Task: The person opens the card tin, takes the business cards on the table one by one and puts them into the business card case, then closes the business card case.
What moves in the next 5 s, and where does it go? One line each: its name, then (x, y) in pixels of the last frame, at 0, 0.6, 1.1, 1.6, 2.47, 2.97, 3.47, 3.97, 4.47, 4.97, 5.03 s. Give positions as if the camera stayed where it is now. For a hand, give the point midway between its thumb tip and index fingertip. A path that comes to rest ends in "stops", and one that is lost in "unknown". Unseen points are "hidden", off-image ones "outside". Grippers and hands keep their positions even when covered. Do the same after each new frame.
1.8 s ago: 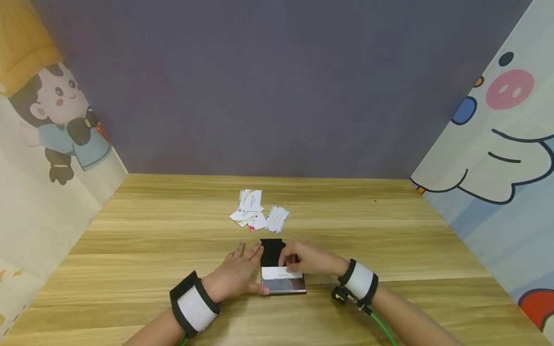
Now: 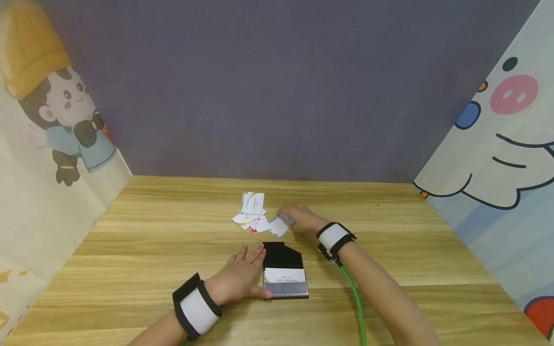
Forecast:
white business card with green leaf border: (280, 225) (287, 223) (290, 222) (292, 227) (287, 255) (286, 265) (284, 273) stops
right hand: (287, 222) (293, 223) (295, 222) (300, 220) (294, 247) (292, 257) (291, 267) (292, 274) (289, 267) (277, 230) (276, 227)

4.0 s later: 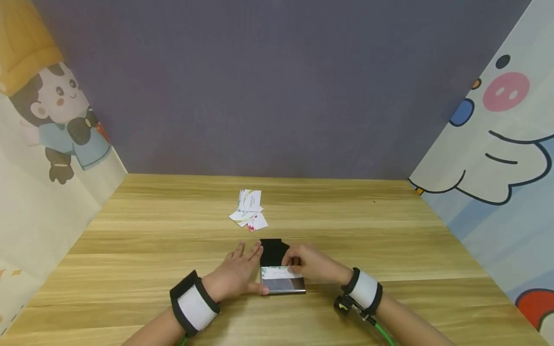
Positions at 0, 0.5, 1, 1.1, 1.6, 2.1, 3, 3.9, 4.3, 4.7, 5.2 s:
white business card with gold curves: (252, 200) (252, 200) (252, 200) (252, 200) (252, 201) (252, 203) (262, 215) (278, 221) (281, 236) (281, 253) (282, 264)
white business card with green leaf border: (241, 200) (241, 200) (241, 200) (241, 200) (241, 200) (243, 201) (258, 211) (264, 211) stops
right hand: (289, 270) (287, 264) (274, 227) (273, 224) (256, 204) (251, 209) (268, 217) (282, 214) (286, 229) (286, 246) (284, 257)

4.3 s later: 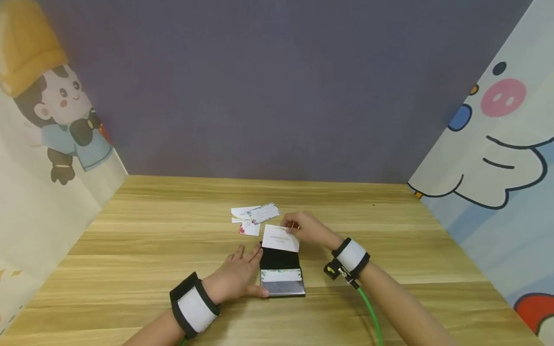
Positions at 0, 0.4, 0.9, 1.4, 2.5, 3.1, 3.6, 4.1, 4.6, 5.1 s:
white business card with gold curves: (281, 238) (281, 255) (281, 266) (281, 273) stops
white business card with green leaf border: (264, 213) (264, 213) (264, 213) (264, 213) (264, 213) (264, 213) (260, 215) (269, 215) (275, 220) (282, 239)
right hand: (286, 232) (286, 248) (284, 259) (283, 270) (274, 228) (271, 212) (268, 213) (271, 213) (279, 213) (287, 230)

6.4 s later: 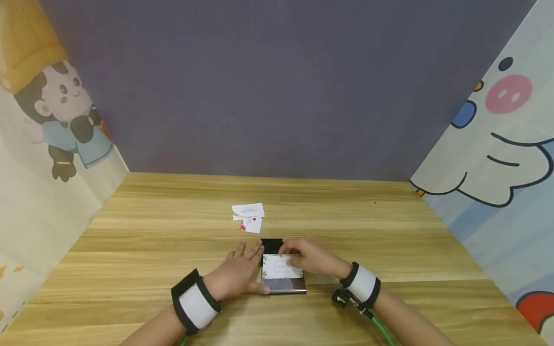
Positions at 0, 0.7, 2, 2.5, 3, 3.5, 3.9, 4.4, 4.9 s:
white business card with gold curves: (248, 210) (248, 210) (248, 211) (247, 211) (251, 213) (262, 216) (275, 225) (282, 246) (283, 260)
right hand: (285, 261) (285, 273) (261, 212) (257, 212) (259, 212) (271, 209) (284, 219) (292, 239) (292, 252)

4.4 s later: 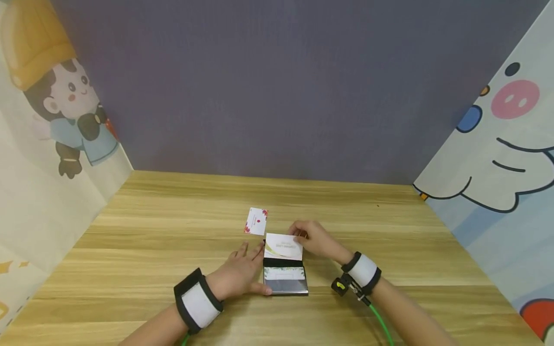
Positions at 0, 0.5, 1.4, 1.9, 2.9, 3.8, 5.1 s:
white business card with gold curves: (284, 247) (285, 261) (284, 273) stops
white business card with red flowers: (256, 221) (256, 221) (256, 221) (256, 221) (256, 221) (259, 224) (277, 225)
right hand: (294, 240) (295, 253) (294, 274) (284, 254) (261, 214) (266, 220) (284, 218)

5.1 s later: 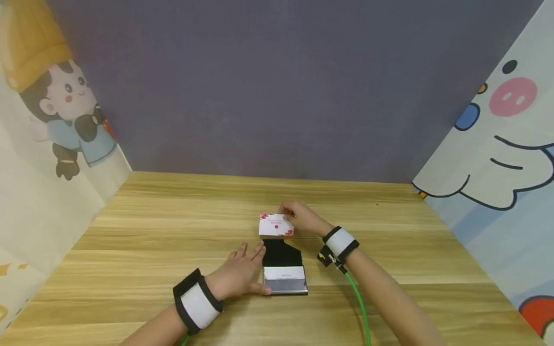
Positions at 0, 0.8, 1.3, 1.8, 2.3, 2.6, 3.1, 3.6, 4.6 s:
black and silver business card case: (284, 268) (285, 269) (285, 268) (285, 268) (285, 268) (285, 268) (285, 267) (286, 269) (286, 280)
white business card with red flowers: (276, 225) (286, 250) (285, 263) (284, 269) (284, 273) (284, 273) (284, 273) (287, 272) hidden
right hand: (283, 217) (293, 243) (292, 255) (290, 266) (290, 270) (296, 258) (296, 264) (296, 257) (298, 286)

